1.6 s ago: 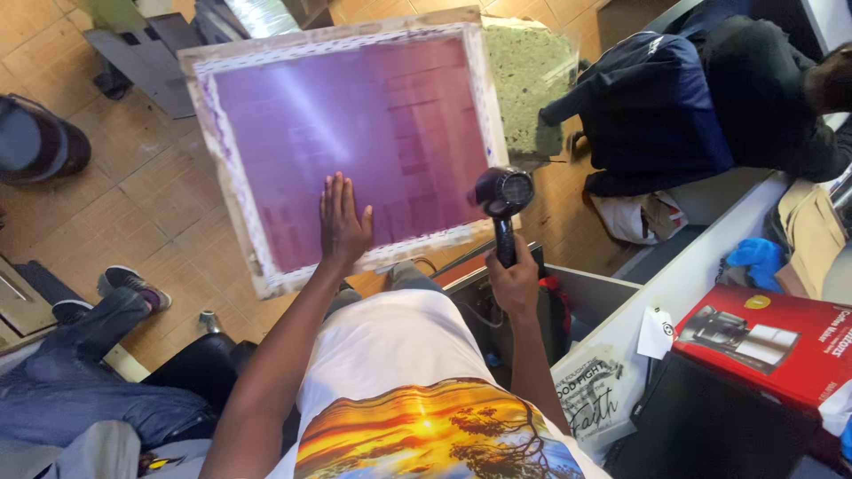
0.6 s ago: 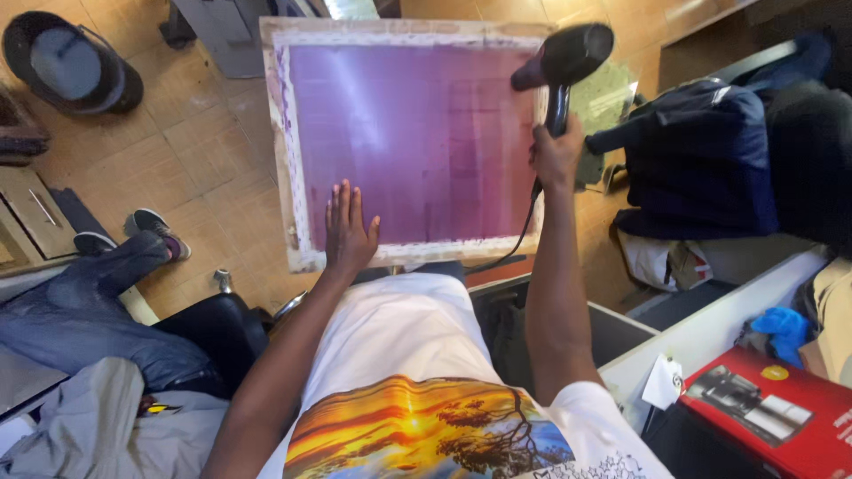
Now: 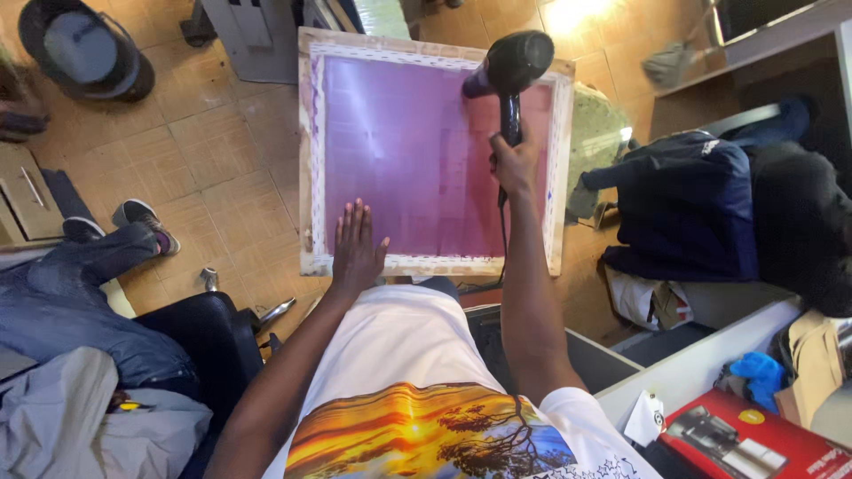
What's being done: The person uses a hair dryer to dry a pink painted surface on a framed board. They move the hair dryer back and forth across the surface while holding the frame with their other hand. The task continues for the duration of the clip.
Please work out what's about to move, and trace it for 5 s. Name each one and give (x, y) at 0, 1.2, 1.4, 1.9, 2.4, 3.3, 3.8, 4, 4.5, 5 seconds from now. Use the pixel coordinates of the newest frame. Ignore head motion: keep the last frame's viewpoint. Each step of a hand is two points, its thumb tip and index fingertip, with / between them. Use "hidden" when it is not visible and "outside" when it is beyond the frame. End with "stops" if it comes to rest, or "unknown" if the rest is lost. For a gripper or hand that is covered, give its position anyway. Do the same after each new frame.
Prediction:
black hair dryer: (513, 72) (480, 141) (468, 148) (380, 156) (389, 213) (506, 240) (480, 199) (476, 189) (507, 216) (559, 251)
left hand: (389, 238)/(368, 207) (389, 228)/(368, 196) (383, 228)/(360, 198) (353, 244)/(326, 215) (378, 254)/(346, 209) (416, 236)/(398, 197) (427, 250)/(414, 211) (423, 248)/(409, 208) unknown
right hand: (497, 133)/(505, 129) (462, 198)/(469, 197) (450, 204)/(457, 194) (387, 219)/(394, 195) (400, 276)/(405, 256) (488, 292)/(494, 283) (462, 257)/(473, 242) (459, 252)/(469, 233) (484, 270)/(491, 258) (526, 295)/(528, 293)

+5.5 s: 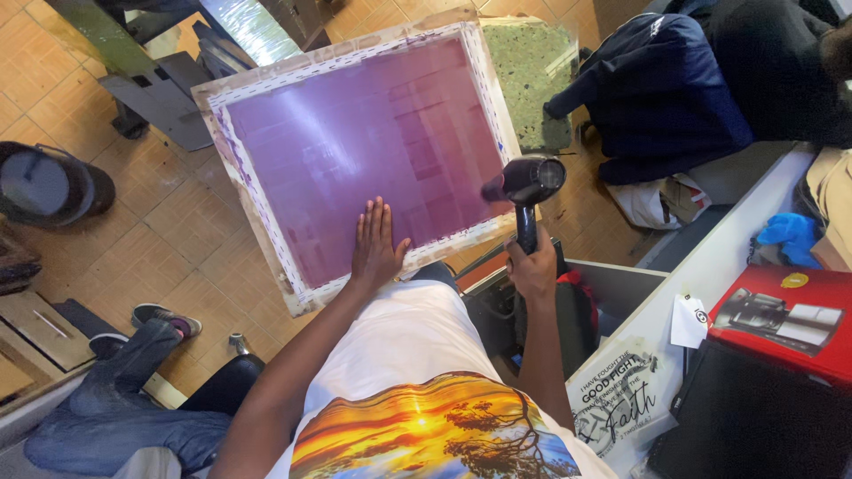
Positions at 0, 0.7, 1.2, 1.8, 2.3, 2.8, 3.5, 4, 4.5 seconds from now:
black hair dryer: (526, 189) (522, 128) (495, 73) (439, 26) (335, 61) (364, 153) (474, 224) (547, 198) (514, 173)
left hand: (411, 240)/(387, 207) (406, 242)/(383, 210) (401, 245)/(381, 212) (400, 249)/(381, 217) (391, 245)/(372, 217) (363, 242)/(359, 219) (390, 227)/(392, 208) (390, 228)/(391, 208) (382, 230)/(372, 208)
right hand: (509, 240)/(513, 240) (506, 184)/(513, 181) (486, 135)/(496, 134) (437, 102)/(447, 78) (360, 134)/(366, 101) (386, 218)/(387, 189) (473, 287)/(474, 273) (529, 255)/(535, 254) (501, 228)/(506, 227)

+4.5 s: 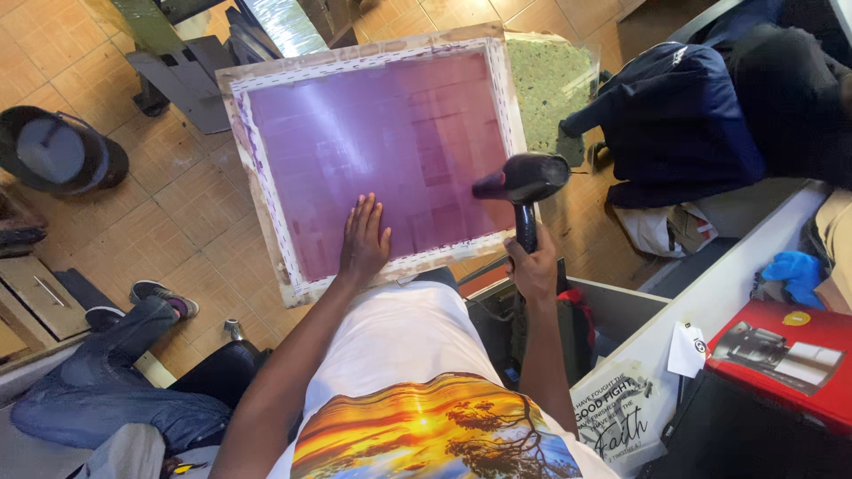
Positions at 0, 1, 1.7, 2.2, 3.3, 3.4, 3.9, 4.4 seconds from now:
black hair dryer: (526, 185) (507, 36) (384, 37) (277, 59) (351, 220) (371, 218) (466, 199) (456, 200)
left hand: (389, 229)/(381, 206) (343, 247)/(319, 226) (349, 248)/(323, 229) (359, 254)/(337, 230) (351, 254)/(313, 235) (347, 251)/(318, 229) (383, 238)/(347, 209) (409, 259)/(385, 223)
right hand: (508, 237)/(513, 237) (495, 103)/(504, 96) (389, 111)/(398, 92) (309, 132)/(312, 101) (382, 280)/(379, 256) (399, 280)/(394, 256) (465, 262)/(474, 239) (458, 259)/(460, 245)

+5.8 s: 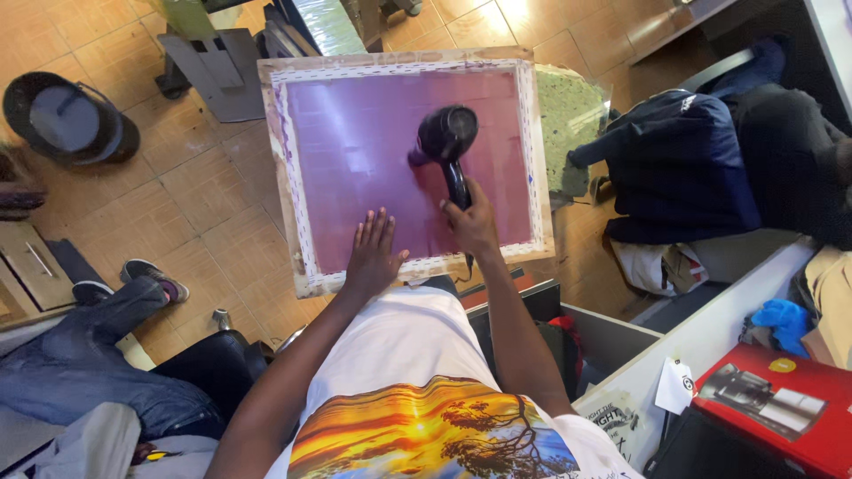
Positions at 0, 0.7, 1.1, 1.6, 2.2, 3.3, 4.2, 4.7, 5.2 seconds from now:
black hair dryer: (446, 142) (388, 127) (434, 169) (548, 207) (569, 174) (448, 66) (563, 138) (536, 183) (486, 215)
left hand: (409, 252)/(392, 218) (397, 248)/(378, 219) (383, 218)/(374, 195) (401, 184)/(379, 150) (405, 221)/(378, 185) (387, 248)/(370, 224) (375, 241)/(347, 213) (397, 255)/(367, 217) (412, 267)/(396, 224)
right hand: (441, 206)/(451, 186) (396, 190)/(402, 171) (430, 231)/(437, 208) (522, 260)/(532, 248) (541, 221)/(550, 220) (449, 135)/(454, 123) (536, 192)/(547, 178) (517, 239)/(527, 233) (479, 275)/(483, 258)

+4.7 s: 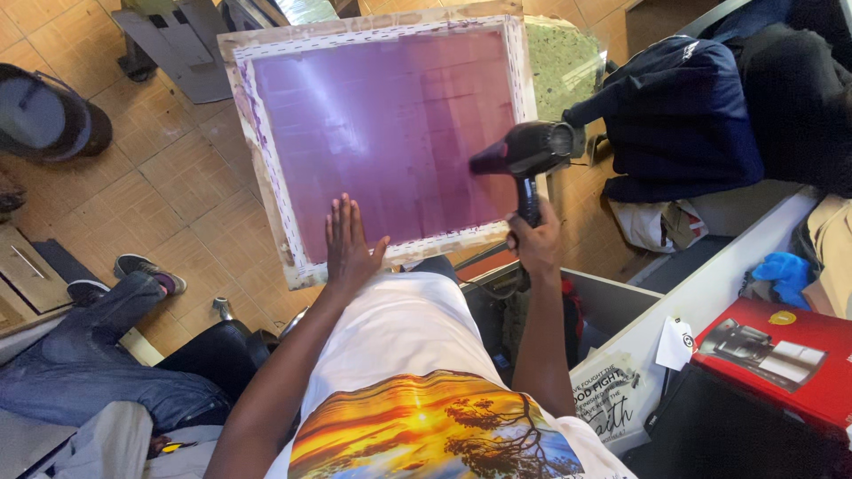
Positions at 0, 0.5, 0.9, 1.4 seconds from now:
black hair dryer: (528, 156) (477, 193) (583, 190) (438, 221)
left hand: (389, 239)/(353, 202) (405, 250)/(385, 207) (361, 250)/(328, 213) (367, 255)/(331, 219)
right hand: (511, 217)/(521, 210) (474, 256)/(477, 238) (550, 244)/(557, 243) (450, 280)/(451, 260)

